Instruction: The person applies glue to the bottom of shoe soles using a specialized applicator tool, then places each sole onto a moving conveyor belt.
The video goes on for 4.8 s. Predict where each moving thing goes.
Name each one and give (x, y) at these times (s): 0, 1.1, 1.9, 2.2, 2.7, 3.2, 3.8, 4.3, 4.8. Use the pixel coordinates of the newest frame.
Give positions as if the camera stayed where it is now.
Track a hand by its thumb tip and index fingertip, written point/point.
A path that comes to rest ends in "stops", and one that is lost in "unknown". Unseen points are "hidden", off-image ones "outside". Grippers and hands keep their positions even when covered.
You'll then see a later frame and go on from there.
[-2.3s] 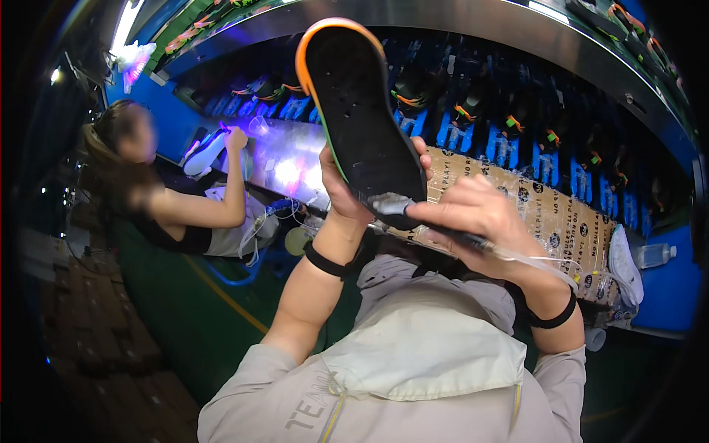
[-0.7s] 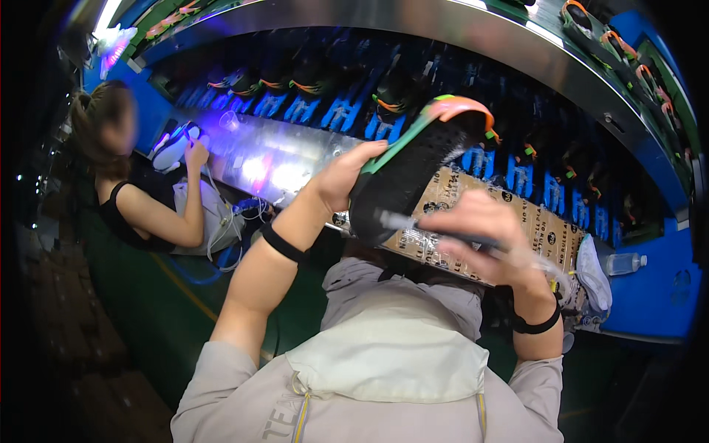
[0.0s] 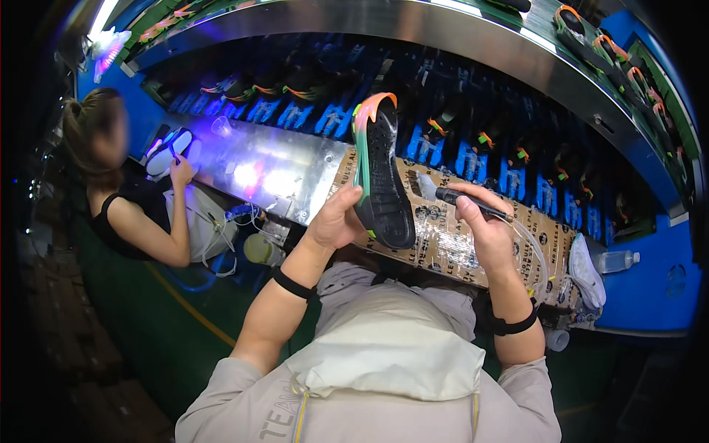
glue applicator brush with tube: (456, 197) (455, 206) (452, 220) (451, 219) (450, 223) (450, 216) (458, 198) (409, 182) (392, 184)
black sole with orange and green trim: (382, 172) (331, 183) outside outside outside outside outside outside hidden
black sole with orange and green trim: hidden hidden outside outside outside outside (356, 200) (379, 214) (379, 214)
left hand: (357, 182)/(382, 161) (299, 186)/(343, 178) outside outside outside (232, 8)/(212, 5) (333, 177)/(369, 169) (343, 186)/(388, 181) (343, 186)/(387, 178)
right hand: (452, 204)/(445, 193) (454, 213)/(457, 201) (446, 223)/(450, 210) (446, 224)/(450, 211) (445, 225)/(447, 212) (444, 218)/(445, 205) (452, 199)/(450, 190) (397, 184)/(394, 174) (380, 188)/(381, 174)

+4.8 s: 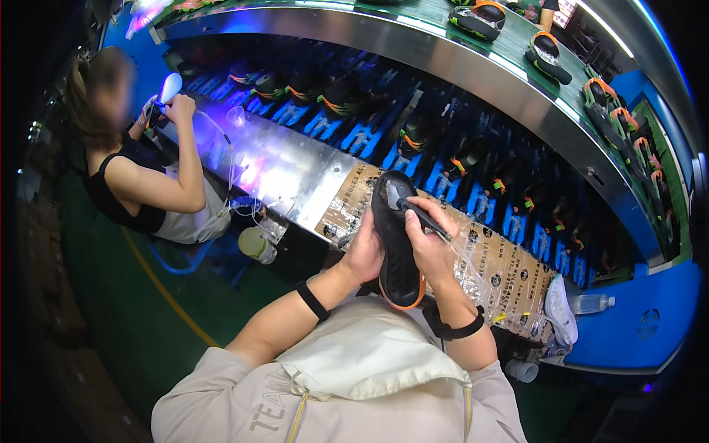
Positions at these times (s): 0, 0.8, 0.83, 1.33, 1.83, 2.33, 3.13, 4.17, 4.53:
glue applicator brush with tube: (420, 214) (429, 224) (426, 219) (401, 271) (377, 302) (392, 276) (425, 236) (437, 230) (426, 207)
black sole with orange and green trim: (398, 239) (390, 246) (390, 247) (370, 234) (337, 195) (346, 174) (442, 190) (339, 239) (375, 231)
left hand: (365, 205)/(406, 206) (354, 208)/(397, 208) (354, 209)/(398, 209) (332, 195)/(386, 193) (287, 161)/(364, 163) (288, 135)/(381, 138) (481, 158)/(456, 189) (309, 210)/(351, 231) (354, 225)/(388, 230)
right hand: (408, 215)/(411, 202) (407, 242)/(401, 226) (409, 237)/(405, 221) (394, 273)/(390, 258) (370, 304)/(363, 288) (384, 284)/(375, 264) (414, 246)/(404, 225) (433, 230)/(431, 223) (412, 203)/(413, 199)

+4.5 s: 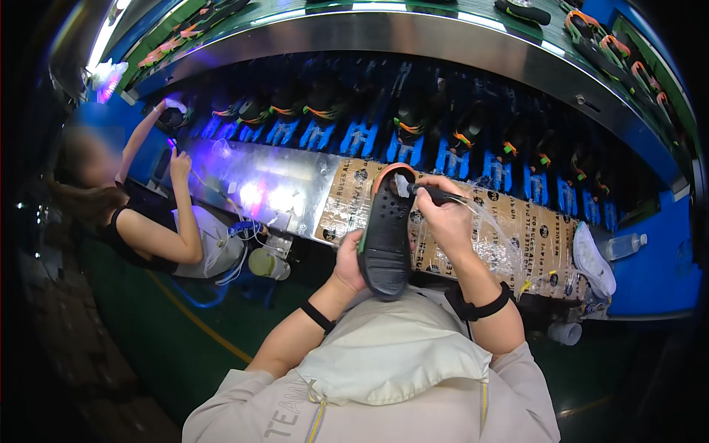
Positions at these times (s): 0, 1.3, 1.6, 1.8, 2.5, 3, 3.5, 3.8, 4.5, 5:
glue applicator brush with tube: (433, 194) (389, 210) (392, 218) (380, 256) (387, 250) (391, 283) (397, 274) (399, 276) (429, 240) (390, 236)
black sole with orange and green trim: (388, 230) (374, 208) (365, 202) (360, 189) (331, 161) (360, 152) (406, 184) (399, 188) (375, 198) (371, 196)
left hand: (365, 229)/(401, 224) (343, 209)/(384, 196) (331, 205)/(376, 189) (322, 199)/(374, 179) (293, 170)/(361, 149) (319, 142)/(389, 142) (370, 154)/(397, 158) (378, 152)/(400, 163) (353, 168)/(380, 176) (352, 180)/(389, 183)
right hand: (417, 194)/(418, 188) (382, 213)/(381, 194) (376, 228)/(373, 209) (374, 256)/(360, 239) (382, 278)/(368, 260) (395, 292)/(375, 272) (402, 282)/(383, 265) (404, 282)/(383, 263) (424, 246)/(410, 224) (395, 242)/(377, 223)

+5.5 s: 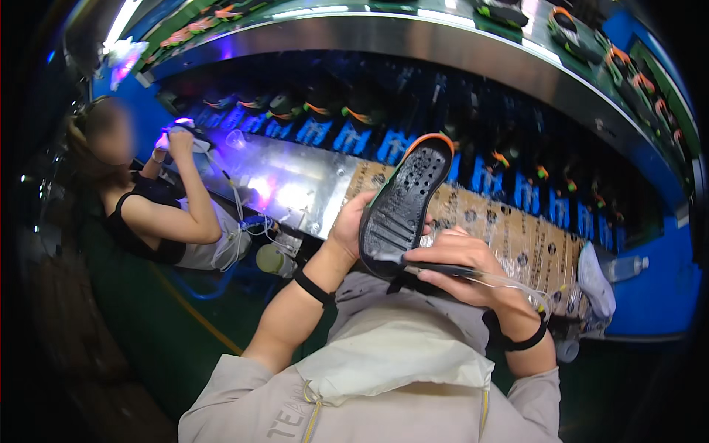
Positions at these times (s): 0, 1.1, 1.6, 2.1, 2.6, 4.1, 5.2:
glue applicator brush with tube: (428, 266) (474, 227) (475, 228) (471, 227) (471, 227) (465, 228) (459, 224)
black sole with orange and green trim: (404, 205) outside stops
black sole with orange and green trim: hidden outside outside (250, 5) (252, 6) outside outside
black sole with orange and green trim: hidden hidden hidden hidden hidden (212, 20) (239, 14)
left hand: (375, 191)/(418, 193) (274, 15)/(259, 10) outside (235, 24)/(225, 16) (241, 22)/(224, 20) (197, 36)/(199, 26) (242, 1)/(226, 19)
right hand: (424, 274)/(413, 254) (470, 230)/(473, 216) (470, 231)/(473, 217) (467, 230)/(468, 218) (465, 228)/(466, 217) (461, 231)/(462, 218) (453, 227)/(455, 212)

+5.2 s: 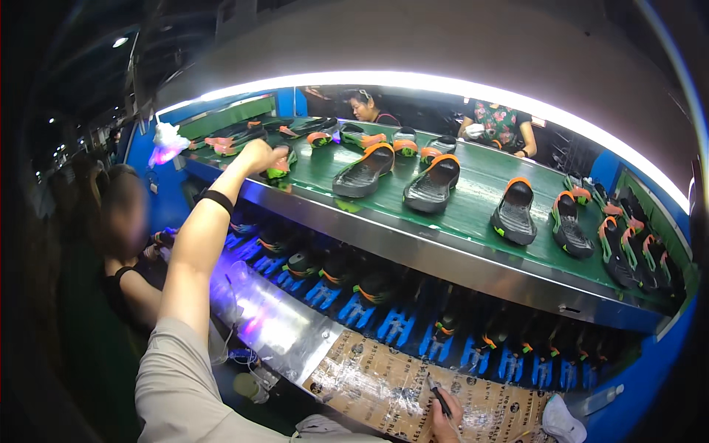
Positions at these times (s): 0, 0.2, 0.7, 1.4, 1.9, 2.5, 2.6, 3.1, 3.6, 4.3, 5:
glue applicator brush with tube: (440, 399) (436, 395) (439, 394) (442, 393) (396, 384) (388, 378) (383, 382) (390, 380) (370, 398) (368, 402) (355, 415)
black sole with orange and green trim: (278, 161) (265, 166) (261, 179) (352, 379) (370, 396) (371, 398) (371, 396) (367, 392) (358, 393) (329, 363) (327, 331)
left hand: (284, 149)/(266, 159) (269, 162)/(249, 165) (262, 193)/(250, 186) (326, 361)/(366, 361) (339, 366)/(385, 373) (342, 370)/(384, 374) (342, 370)/(383, 372) (337, 363)/(379, 365) (330, 363)/(371, 363) (299, 335)/(356, 346) (278, 304)/(361, 313)
right hand: (433, 401)/(438, 388) (433, 398)/(437, 389) (433, 395)/(437, 385) (433, 392)/(433, 384) (389, 386)/(387, 376) (380, 380)/(382, 368) (376, 383)/(378, 372) (381, 388)/(383, 376) (364, 398)/(362, 384) (351, 415)/(350, 401) (353, 423)/(344, 408)

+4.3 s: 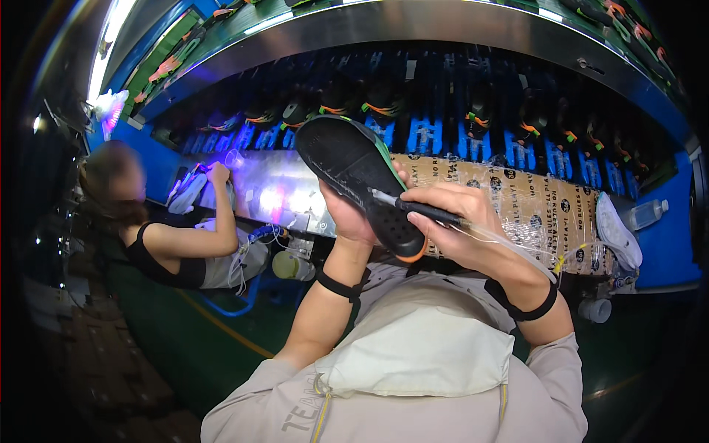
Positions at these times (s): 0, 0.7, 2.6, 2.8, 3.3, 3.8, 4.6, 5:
glue applicator brush with tube: (422, 209) (412, 230) (432, 186) (424, 172) (394, 237) (378, 178) (377, 189) (371, 234)
black sole with orange and green trim: (361, 184) (339, 136) (374, 218) (384, 211) (381, 194) (381, 196) (354, 178) (333, 159)
left hand: (317, 166)/(384, 150) (272, 130)/(370, 100) (336, 211)/(379, 211) (362, 217)/(397, 208) (359, 206)/(393, 194) (351, 204)/(387, 186) (325, 194)/(364, 171) (305, 179)/(357, 157)
right hand: (408, 236)/(400, 215) (414, 244)/(395, 224) (424, 188)/(422, 184) (409, 172)/(411, 170) (386, 234)/(384, 225) (366, 177)/(361, 158) (365, 204)/(356, 187) (368, 245)/(350, 230)

